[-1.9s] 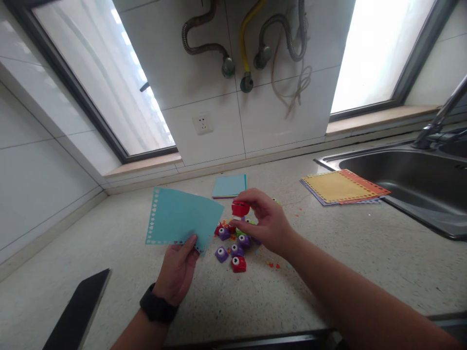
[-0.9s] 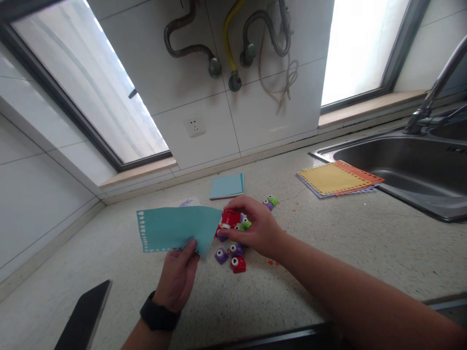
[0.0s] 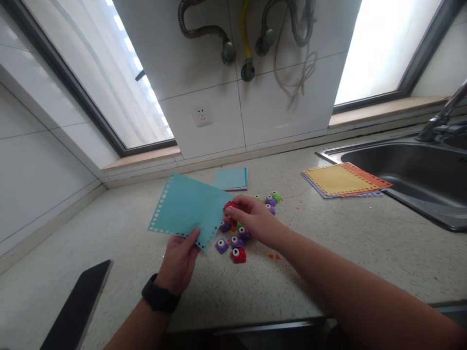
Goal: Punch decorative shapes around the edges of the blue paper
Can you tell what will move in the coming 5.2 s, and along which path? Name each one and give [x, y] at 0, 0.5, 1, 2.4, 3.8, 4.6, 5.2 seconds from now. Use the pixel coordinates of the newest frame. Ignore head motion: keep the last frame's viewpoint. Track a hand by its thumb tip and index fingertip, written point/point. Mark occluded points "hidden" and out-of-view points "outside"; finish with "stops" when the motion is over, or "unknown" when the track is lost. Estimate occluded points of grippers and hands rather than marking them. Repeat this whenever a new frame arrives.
light blue paper sheet with punched edges: [190, 209] [196, 208] [197, 208] [196, 213] [198, 215] [204, 217] [211, 216]
red craft punch: [231, 209] [224, 219] [220, 224] [220, 226] [247, 203] [247, 209] [247, 209]
left hand: [200, 227]/[198, 218] [202, 230]/[202, 227] [203, 231]/[205, 227] [206, 233]/[207, 228] [201, 229]/[203, 224] [201, 232]/[203, 222] [205, 230]/[211, 226]
right hand: [223, 209]/[228, 215] [218, 218]/[224, 225] [214, 221]/[221, 229] [213, 223]/[224, 229] [241, 203]/[245, 199] [235, 198]/[233, 207] [231, 209]/[235, 212]

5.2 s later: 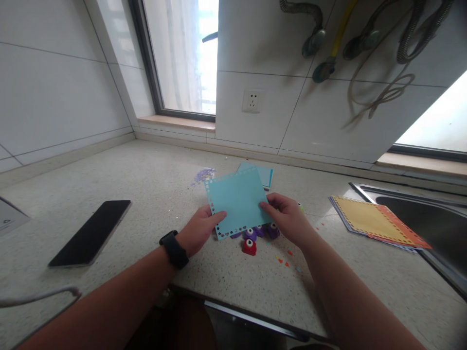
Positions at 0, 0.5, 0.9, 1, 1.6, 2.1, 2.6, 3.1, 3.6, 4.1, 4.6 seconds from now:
light blue paper sheet with punched edges: [237, 201] [238, 202] [239, 202] [238, 202] [236, 202] [230, 194] [217, 186] [220, 187] [215, 185] [214, 187] [216, 188]
purple craft punch: hidden hidden hidden hidden hidden hidden [259, 206] [261, 206] [278, 191] [279, 198] [275, 206]
left hand: [230, 212]/[234, 210] [230, 212]/[234, 210] [230, 212]/[234, 209] [230, 212]/[234, 209] [230, 213]/[233, 209] [227, 209]/[228, 202] [222, 202]/[220, 190] [225, 204]/[223, 193] stops
right hand: [260, 203]/[261, 207] [261, 203]/[261, 207] [261, 203]/[261, 207] [261, 203]/[261, 207] [261, 203]/[260, 204] [273, 193]/[269, 195] [277, 199]/[272, 197] [258, 203]/[261, 205] [282, 191]/[282, 190] [265, 211]/[279, 193] [259, 218]/[277, 201]

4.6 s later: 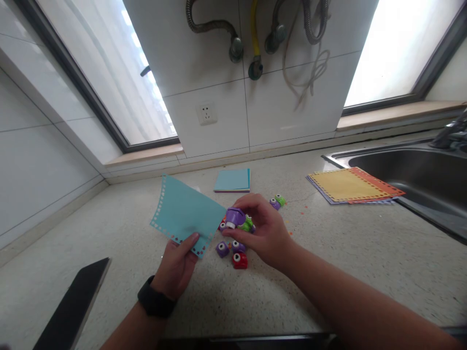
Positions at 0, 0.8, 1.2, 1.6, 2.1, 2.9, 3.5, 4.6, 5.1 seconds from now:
purple craft punch: [234, 217] [233, 216] [229, 215] [225, 218] [224, 225] stops
left hand: [197, 231]/[193, 215] [199, 232]/[194, 213] [203, 231]/[199, 215] [204, 231]/[207, 221] [207, 232]/[208, 221] [206, 233]/[206, 220] [208, 233]/[209, 225] [209, 235]/[209, 234] [210, 235]/[210, 238]
right hand: [224, 235]/[236, 211] [223, 228]/[232, 210] [225, 215]/[227, 213] [224, 216]/[227, 223] [220, 220]/[228, 228] [219, 223]/[228, 230] stops

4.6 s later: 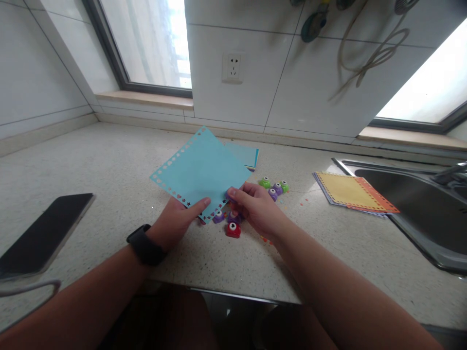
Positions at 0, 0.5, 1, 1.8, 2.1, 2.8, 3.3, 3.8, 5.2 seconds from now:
left hand: [213, 198]/[211, 197] [214, 198]/[212, 201] [214, 199]/[213, 195] [213, 200]/[206, 208] [213, 200]/[207, 207] [214, 200]/[209, 208] [213, 201]/[208, 210] stops
right hand: [226, 189]/[232, 198] [227, 191]/[233, 199] [226, 190]/[235, 198] [234, 182]/[239, 194] stops

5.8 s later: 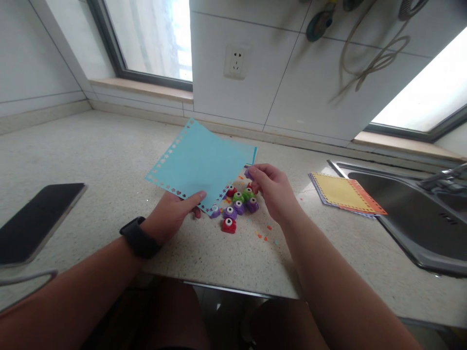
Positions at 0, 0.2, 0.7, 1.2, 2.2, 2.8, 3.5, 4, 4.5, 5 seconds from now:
light blue paper sheet with punched edges: [196, 165] [198, 164] [218, 175] [224, 180] [225, 176] [209, 174] [202, 167] [219, 174] [222, 188] [222, 193]
left hand: [208, 193]/[200, 209] [209, 193]/[200, 210] [211, 199]/[212, 192] [208, 194]/[210, 195] [205, 190]/[207, 197] [203, 188]/[201, 188] [208, 190]/[204, 188] [186, 169]/[182, 158] [199, 197]/[207, 177] [188, 193]/[215, 185]
right hand: [249, 168]/[248, 171] [248, 175]/[250, 176] [251, 188]/[248, 188] [260, 163]/[253, 183] [246, 175]/[243, 176] [292, 163]/[287, 162] [240, 180]/[240, 188] [255, 184]/[244, 179] [260, 190]/[246, 180] [257, 191]/[246, 181]

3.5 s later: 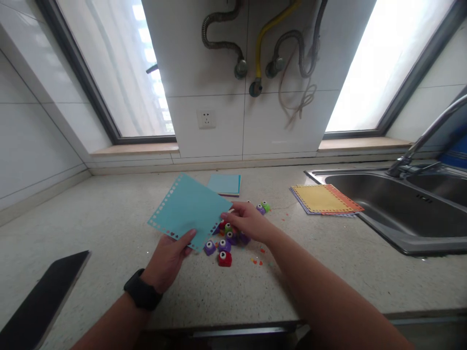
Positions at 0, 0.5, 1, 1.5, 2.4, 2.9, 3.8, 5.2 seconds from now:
light blue paper sheet with punched edges: [190, 211] [205, 214] [210, 225] [210, 230] [205, 225] [189, 210] [191, 213] [195, 216]
purple craft punch: [255, 216] [255, 216] [255, 216] [255, 216] [255, 216] [254, 214] [251, 197] [258, 211]
left hand: [198, 230]/[195, 228] [176, 218]/[173, 206] [191, 239]/[196, 217] [181, 237]/[202, 224] [191, 235]/[199, 226] [178, 220]/[180, 219] [182, 221]/[184, 219] [185, 224]/[188, 223]
right hand: [222, 215]/[225, 221] [236, 214]/[226, 213] [242, 218]/[228, 213] [239, 220]/[228, 214] [268, 189]/[263, 189] [253, 218]/[256, 213] [252, 198]/[251, 194] [259, 207]/[256, 210]

